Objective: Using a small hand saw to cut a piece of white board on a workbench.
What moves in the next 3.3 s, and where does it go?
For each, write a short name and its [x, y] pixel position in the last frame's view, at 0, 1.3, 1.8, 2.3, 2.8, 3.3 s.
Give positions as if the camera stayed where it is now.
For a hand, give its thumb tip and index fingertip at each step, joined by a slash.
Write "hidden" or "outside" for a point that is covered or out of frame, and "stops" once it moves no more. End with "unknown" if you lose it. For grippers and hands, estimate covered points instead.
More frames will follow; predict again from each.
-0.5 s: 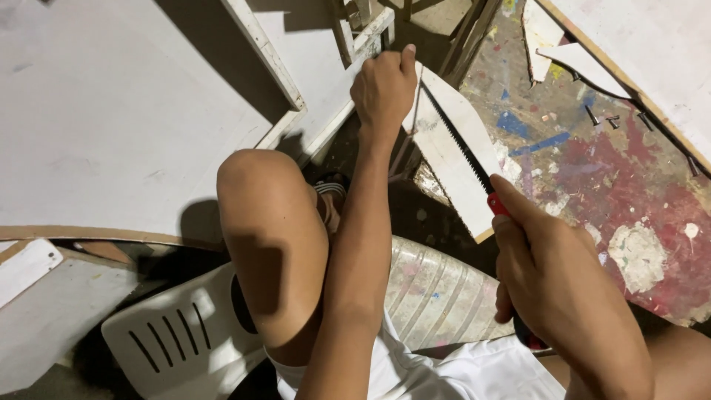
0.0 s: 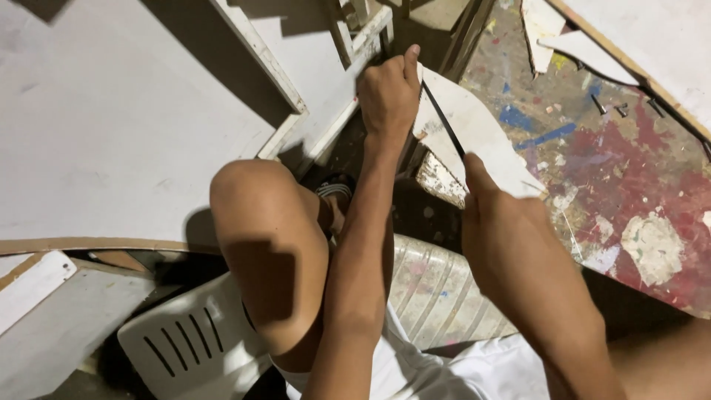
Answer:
small hand saw with red and black handle: [461, 153] [445, 115] [449, 120] [450, 119] [577, 34] [630, 221]
curved white board piece: [472, 133] [485, 191] [504, 171] [510, 172] [506, 149] [488, 150]
left hand: [416, 50]/[411, 87] [434, 80]/[421, 111] [430, 73]/[422, 110] [427, 73]/[423, 116] [410, 82]/[409, 117] [425, 68]/[406, 90]
right hand: [479, 202]/[466, 177] [453, 123]/[451, 139] [450, 131]/[453, 134] [454, 130]/[469, 122] [577, 45]/[582, 67] [619, 263]/[626, 244]

